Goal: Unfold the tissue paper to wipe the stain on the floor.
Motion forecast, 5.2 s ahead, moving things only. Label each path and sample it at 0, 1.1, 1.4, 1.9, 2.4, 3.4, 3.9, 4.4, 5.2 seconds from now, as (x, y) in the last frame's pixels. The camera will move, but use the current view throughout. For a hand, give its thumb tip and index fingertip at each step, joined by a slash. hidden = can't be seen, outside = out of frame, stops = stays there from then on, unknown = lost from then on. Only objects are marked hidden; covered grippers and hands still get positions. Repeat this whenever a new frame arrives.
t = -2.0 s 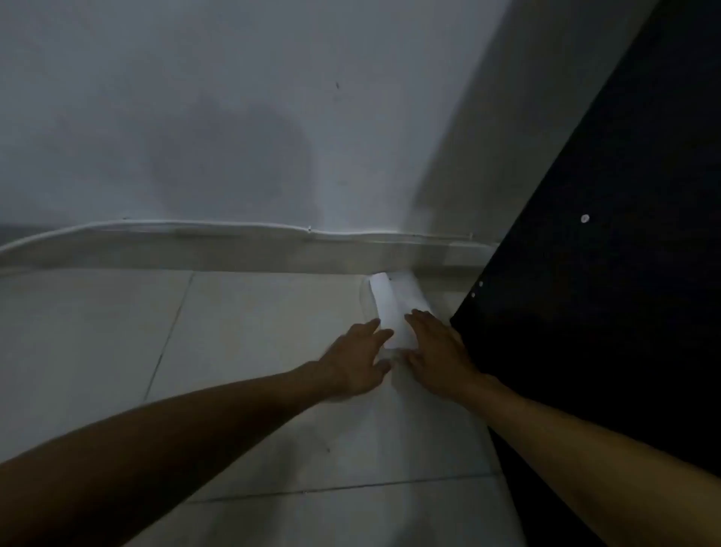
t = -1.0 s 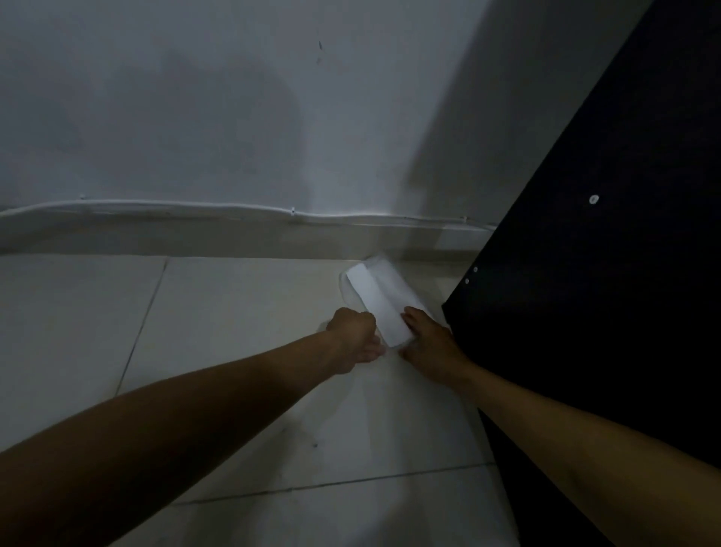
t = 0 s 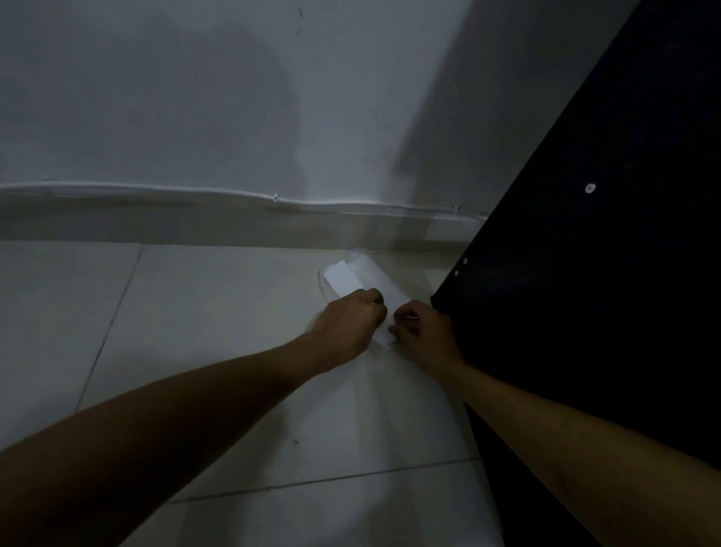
clear plastic tissue pack: (365, 289) (383, 302) (384, 306) (371, 314) (370, 321) (372, 307) (368, 301) (332, 337) (332, 337)
white tissue sheet: (354, 281) (381, 281) (384, 280) (377, 282) (381, 291) (360, 248) (320, 216) (293, 272) (207, 316)
left hand: (373, 316)/(377, 317) (379, 293)/(381, 295) (377, 293)/(381, 296) (363, 292)/(367, 291) (364, 272)/(368, 273) (337, 200)/(334, 209) (298, 143)/(297, 158) (267, 214)/(261, 229) (193, 315)/(159, 275)
right hand: (394, 328)/(398, 320) (390, 354)/(384, 317) (387, 350)/(384, 319) (388, 348)/(390, 318) (388, 344)/(391, 318) (386, 344)/(391, 323) (385, 338)/(386, 325) (346, 334)/(369, 316) (256, 297)/(256, 304)

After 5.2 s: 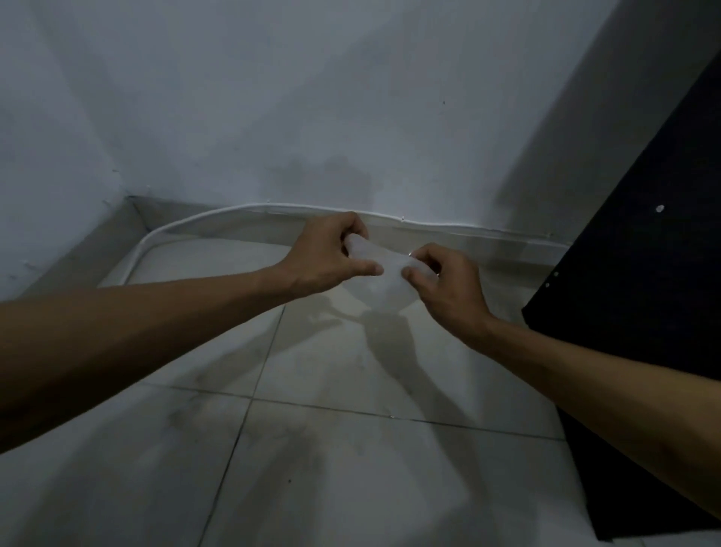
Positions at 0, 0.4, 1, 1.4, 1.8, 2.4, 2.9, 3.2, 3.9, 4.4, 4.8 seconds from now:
white tissue sheet: (382, 274) (363, 280) (347, 306) (357, 301) (364, 364) (368, 397) (366, 394) (368, 394) (360, 386) (370, 396) (367, 395)
left hand: (379, 270)/(363, 247) (334, 248)/(336, 250) (300, 278)/(310, 278) (305, 296)/(310, 287) (316, 407)/(324, 392) (319, 446)/(330, 433) (357, 458)/(345, 402) (355, 460)/(340, 405) (361, 405)/(352, 367) (357, 385)/(347, 351) (357, 392)/(347, 353)
right hand: (408, 268)/(408, 272) (399, 258)/(398, 263) (385, 280)/(383, 281) (402, 289)/(400, 286) (418, 392)/(411, 388) (423, 439)/(410, 427) (379, 460)/(379, 406) (367, 463)/(363, 414) (363, 404)/(361, 368) (389, 382)/(390, 353) (381, 395)/(381, 359)

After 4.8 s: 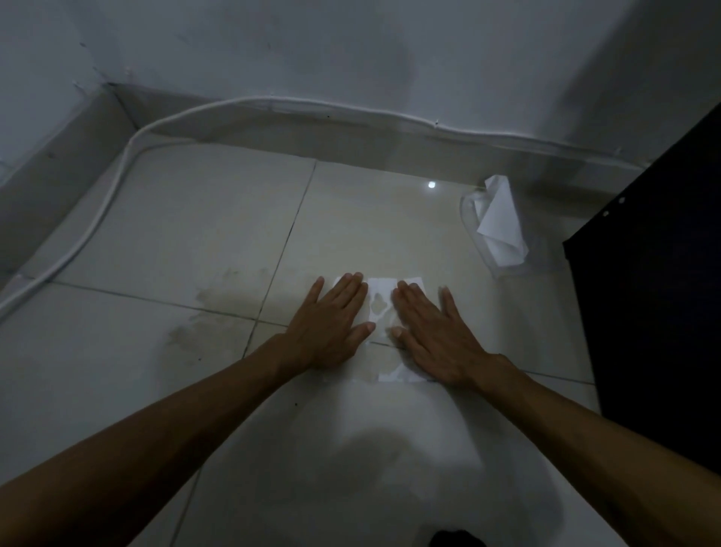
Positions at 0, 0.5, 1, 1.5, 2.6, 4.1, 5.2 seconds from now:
white tissue sheet: (381, 326) (388, 322) (384, 321) (374, 319) (358, 324) (349, 329) (356, 331)
left hand: (370, 322)/(361, 280) (442, 425)/(448, 371) (440, 429)/(437, 366) (417, 418)/(410, 358) (385, 425)/(356, 363) (370, 389)/(344, 333) (354, 345)/(338, 312)
right hand: (396, 327)/(398, 289) (444, 311)/(430, 275) (423, 330)/(403, 292) (404, 326)/(385, 292) (383, 327)/(365, 291) (352, 339)/(344, 285) (364, 336)/(358, 302)

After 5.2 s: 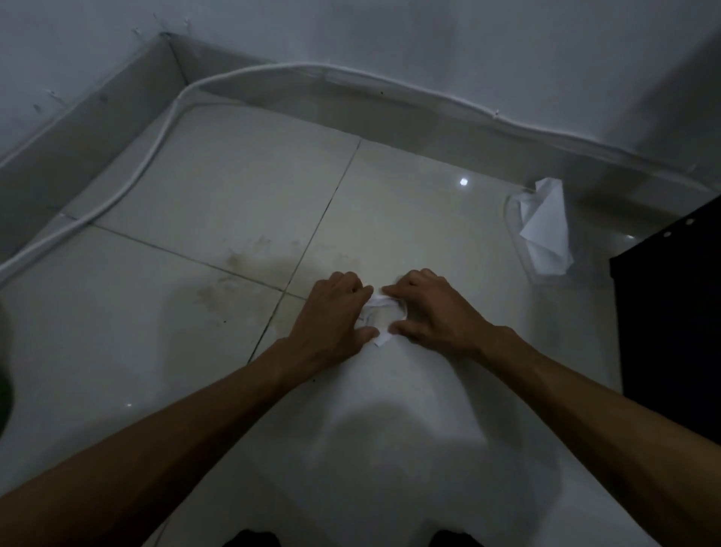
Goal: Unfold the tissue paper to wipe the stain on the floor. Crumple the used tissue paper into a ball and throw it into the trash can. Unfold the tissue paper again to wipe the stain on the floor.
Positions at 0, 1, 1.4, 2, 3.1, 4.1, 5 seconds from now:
white tissue sheet: (382, 318) (389, 340) (390, 362) (332, 288) outside outside hidden
left hand: (378, 331)/(366, 296) (386, 336)/(382, 340) (392, 362)/(391, 354) (332, 294)/(326, 276) outside (22, 235)/(1, 190) (509, 266)/(517, 236)
right hand: (390, 324)/(387, 288) (397, 336)/(397, 335) (401, 359)/(393, 356) (338, 287)/(338, 273) outside (106, 216)/(79, 202) (544, 243)/(545, 230)

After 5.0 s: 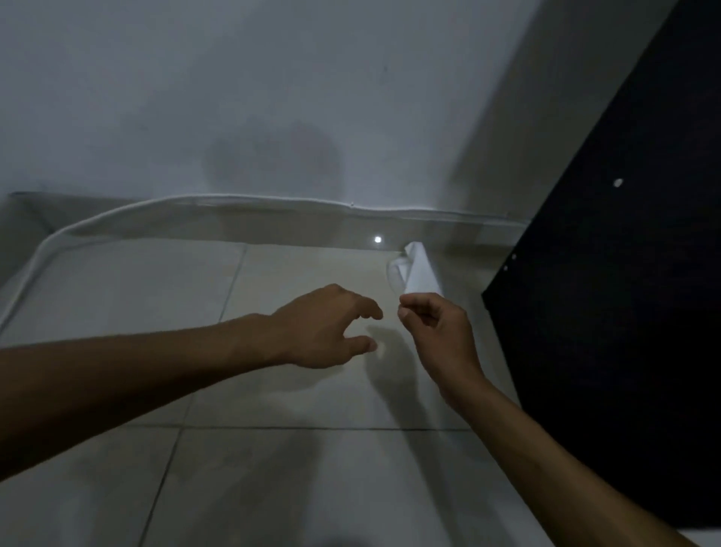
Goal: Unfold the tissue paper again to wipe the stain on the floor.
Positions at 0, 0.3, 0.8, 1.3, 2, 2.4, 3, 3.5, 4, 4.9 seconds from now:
clear plastic tissue pack: (413, 276) (413, 276) (413, 276) (414, 279) (432, 301) (432, 302) (422, 294) (401, 298) stops
white tissue sheet: (420, 272) (420, 272) (420, 272) (416, 269) (420, 282) (424, 267) (434, 209) (418, 230) (323, 247) (100, 346)
left hand: (378, 340)/(382, 309) (414, 328)/(429, 300) (424, 328)/(431, 301) (422, 320)/(434, 297) (410, 286)/(419, 262) (412, 254)/(422, 229) (412, 202)/(418, 173) (396, 216)/(405, 197) (302, 248)/(292, 236) (3, 361)/(17, 357)
right hand: (404, 309)/(402, 298) (450, 344)/(449, 325) (448, 346)/(441, 321) (431, 331)/(430, 301) (429, 333)/(428, 313) (430, 333)/(430, 310) (430, 333)/(431, 308) (425, 311)/(429, 314) (338, 242)/(340, 235) (123, 318)/(119, 318)

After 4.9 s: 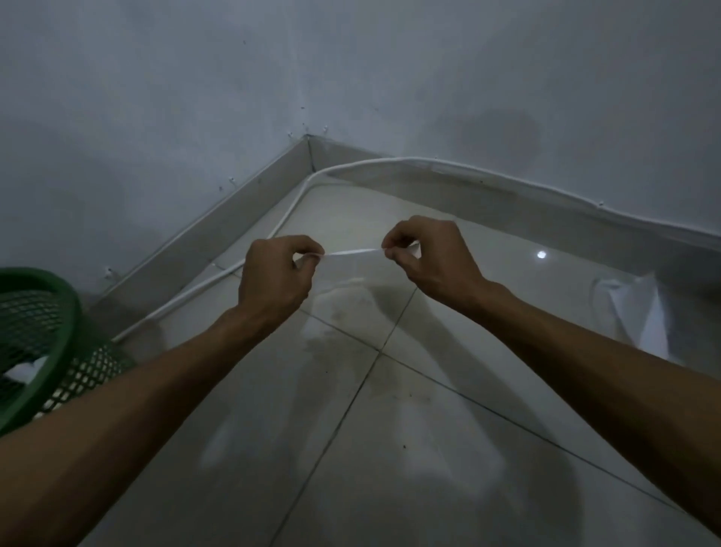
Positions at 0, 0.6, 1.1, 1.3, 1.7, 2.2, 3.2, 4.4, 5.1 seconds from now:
white tissue sheet: (353, 265) (348, 329) (353, 343) (351, 342) (347, 339) (348, 340) (339, 343) (353, 339) (349, 350)
left hand: (315, 252)/(321, 252) (311, 375)/(321, 364) (333, 404)/(328, 387) (332, 389)/(325, 368) (340, 354)/(325, 315) (342, 355)/(326, 317) (338, 341)/(319, 310) (350, 345)/(328, 308) (368, 400)/(339, 354)
right hand: (390, 249)/(387, 247) (394, 347)/(390, 353) (398, 381)/(395, 384) (383, 382)/(382, 367) (355, 370)/(356, 329) (365, 358)/(364, 322) (344, 342)/(340, 309) (366, 327)/(358, 294) (345, 339)/(325, 313)

